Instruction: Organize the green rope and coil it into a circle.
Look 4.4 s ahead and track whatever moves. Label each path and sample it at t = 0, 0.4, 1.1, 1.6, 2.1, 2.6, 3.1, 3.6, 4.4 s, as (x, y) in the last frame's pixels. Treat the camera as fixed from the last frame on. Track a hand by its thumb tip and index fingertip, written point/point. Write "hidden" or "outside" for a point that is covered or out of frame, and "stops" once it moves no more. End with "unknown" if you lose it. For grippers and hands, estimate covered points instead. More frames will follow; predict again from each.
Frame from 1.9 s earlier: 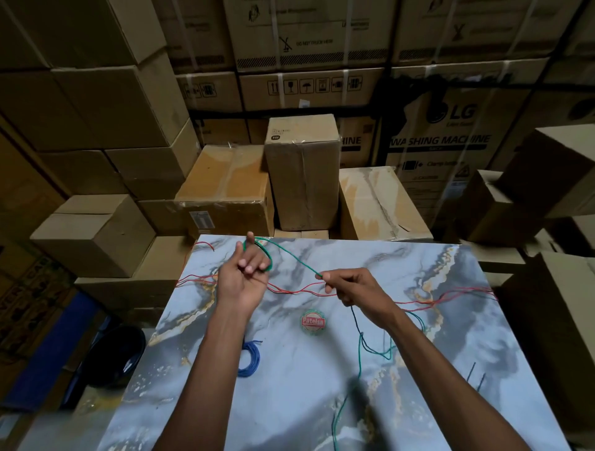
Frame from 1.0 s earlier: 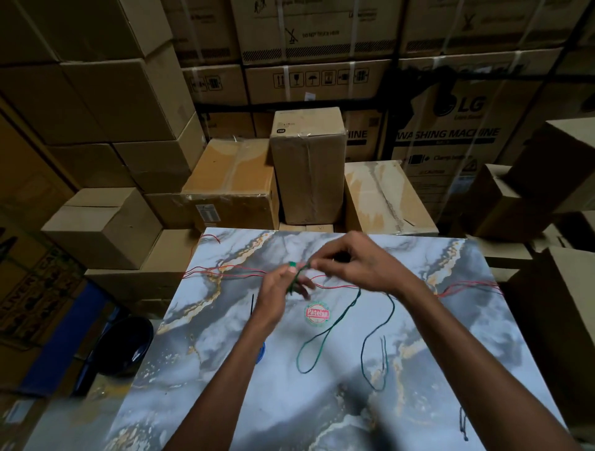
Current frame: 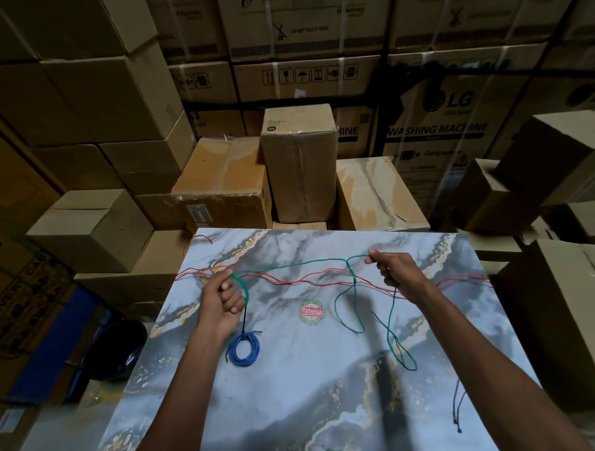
green rope: (242, 283) (221, 328) (245, 289) (273, 242) (266, 219) (267, 238) (292, 263) (278, 268) (210, 303)
left hand: (232, 272)/(225, 288) (206, 320)/(201, 334) (236, 280)/(231, 293) (263, 223)/(259, 246) (246, 206)/(258, 197) (262, 220)/(269, 213) (289, 249)/(283, 274) (285, 248)/(268, 275) (219, 301)/(206, 314)
right hand: (372, 251)/(368, 263) (422, 240)/(421, 240) (362, 285)/(374, 264) (299, 239)/(301, 249) (325, 245)/(325, 259) (306, 272)/(300, 277) (330, 280)/(351, 277) (345, 270)/(341, 275) (410, 269)/(409, 263)

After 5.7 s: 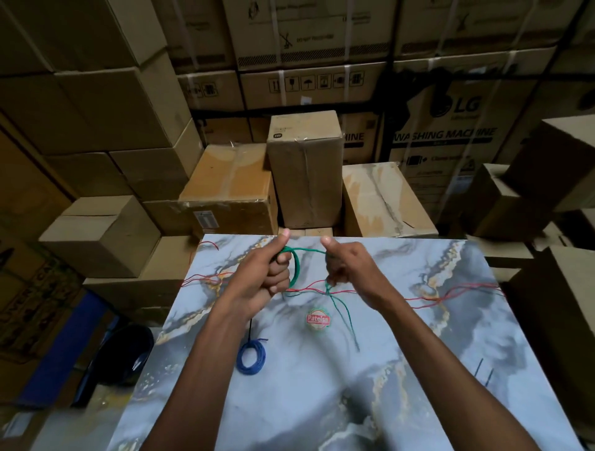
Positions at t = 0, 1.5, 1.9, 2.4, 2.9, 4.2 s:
green rope: (296, 262) (307, 279) (283, 285) (272, 282) (258, 270) (242, 275)
left hand: (290, 231)/(283, 262) (300, 275)/(308, 296) (293, 268)/(272, 286) (283, 266)/(270, 290) (279, 264)/(270, 284) (251, 264)/(248, 275)
right hand: (321, 237)/(339, 270) (331, 265)/(335, 269) (351, 281)/(349, 277) (349, 266)/(339, 268) (347, 289)/(338, 283) (385, 287)/(395, 286)

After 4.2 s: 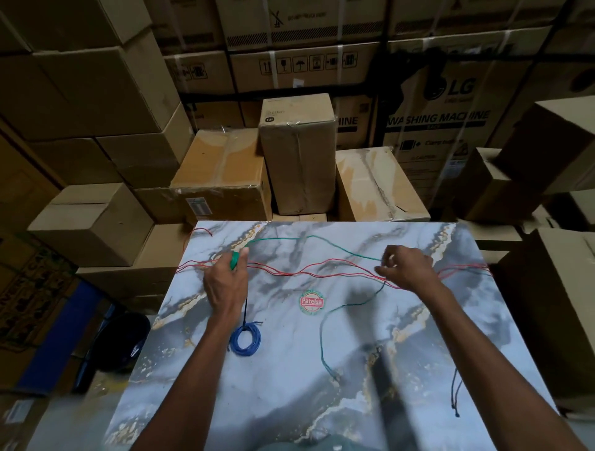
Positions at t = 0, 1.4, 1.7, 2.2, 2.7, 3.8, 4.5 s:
green rope: (235, 259) (244, 239) (263, 238) (305, 269) (287, 269) (245, 288) (270, 247)
left hand: (244, 248)/(241, 259) (231, 228)/(241, 219) (263, 233)/(274, 234) (298, 267)/(296, 289) (283, 250)/(280, 277) (251, 282)/(246, 301) (284, 234)/(285, 260)
right hand: (377, 269)/(387, 267) (304, 286)/(295, 280) (298, 282)/(297, 287) (315, 256)/(339, 255) (357, 262)/(354, 237) (395, 240)/(394, 245) (355, 216)/(319, 251)

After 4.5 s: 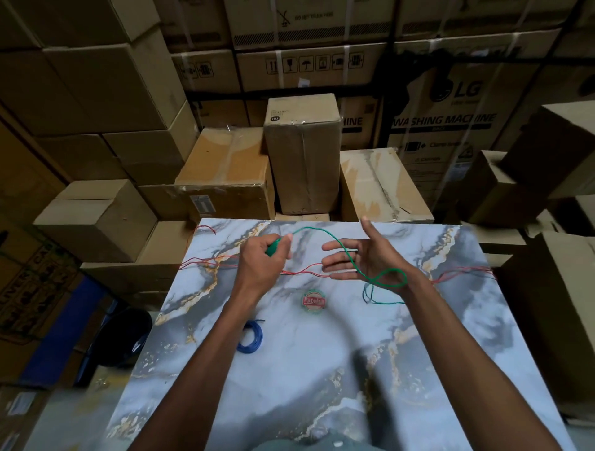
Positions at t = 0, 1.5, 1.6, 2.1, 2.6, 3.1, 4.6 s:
green rope: (274, 245) (236, 274) (234, 268) (288, 273) (288, 244) (253, 237) (297, 257)
left hand: (289, 232)/(289, 258) (238, 269)/(233, 284) (239, 259)/(235, 274) (291, 252)/(284, 272) (267, 233)/(274, 238) (242, 227)/(256, 218) (285, 236)/(288, 257)
right hand: (359, 216)/(323, 250) (384, 230)/(393, 247) (380, 230)/(394, 254) (317, 261)/(303, 243) (324, 238)/(325, 258) (306, 284)/(299, 278) (311, 240)/(306, 259)

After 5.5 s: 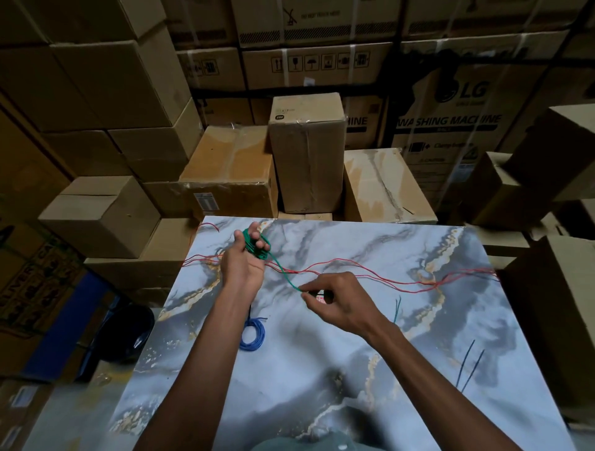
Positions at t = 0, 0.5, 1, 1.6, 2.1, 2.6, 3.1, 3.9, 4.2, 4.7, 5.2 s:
green rope: (258, 245) (291, 262) (297, 263) (291, 258) (287, 246) (255, 236) (282, 245) (285, 249) (294, 255) (290, 251) (282, 248)
left hand: (240, 231)/(259, 224) (286, 252)/(302, 267) (279, 249)/(286, 270) (270, 243)/(280, 259) (266, 231)/(274, 248) (235, 227)/(248, 224) (282, 240)/(294, 247) (260, 236)/(273, 245) (280, 239)/(289, 256) (269, 239)/(272, 247) (259, 233)/(271, 242)
right hand: (306, 295)/(300, 292) (304, 263)/(298, 268) (329, 249)/(329, 258) (334, 256)/(326, 268) (321, 247)/(315, 254) (301, 286)/(291, 278) (291, 265)/(292, 270) (327, 280)/(324, 290) (323, 268)/(333, 243) (334, 241)/(349, 270) (342, 257)/(338, 255)

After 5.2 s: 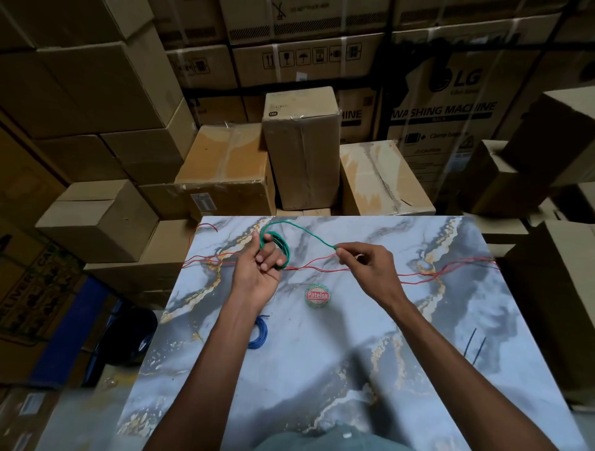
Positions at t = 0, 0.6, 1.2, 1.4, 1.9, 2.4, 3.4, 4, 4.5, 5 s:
green rope: (281, 245) (268, 236) (314, 272) (319, 276) (298, 263) (296, 260) (311, 277) (316, 275) (320, 274) (324, 275)
left hand: (257, 231)/(269, 239) (249, 225)/(263, 224) (309, 258)/(322, 279) (312, 260)/(317, 284) (282, 254)/(280, 270) (286, 253)/(282, 273) (286, 257)/(308, 262) (306, 259)/(309, 274) (304, 257)/(311, 272) (304, 262)/(314, 274)
right hand: (341, 251)/(337, 250) (310, 287)/(302, 284) (320, 246)/(327, 252) (331, 239)/(339, 245) (319, 266)/(311, 263) (307, 268)/(300, 258) (329, 273)/(321, 270) (321, 266)/(323, 270) (331, 259)/(325, 264) (333, 263)/(328, 272)

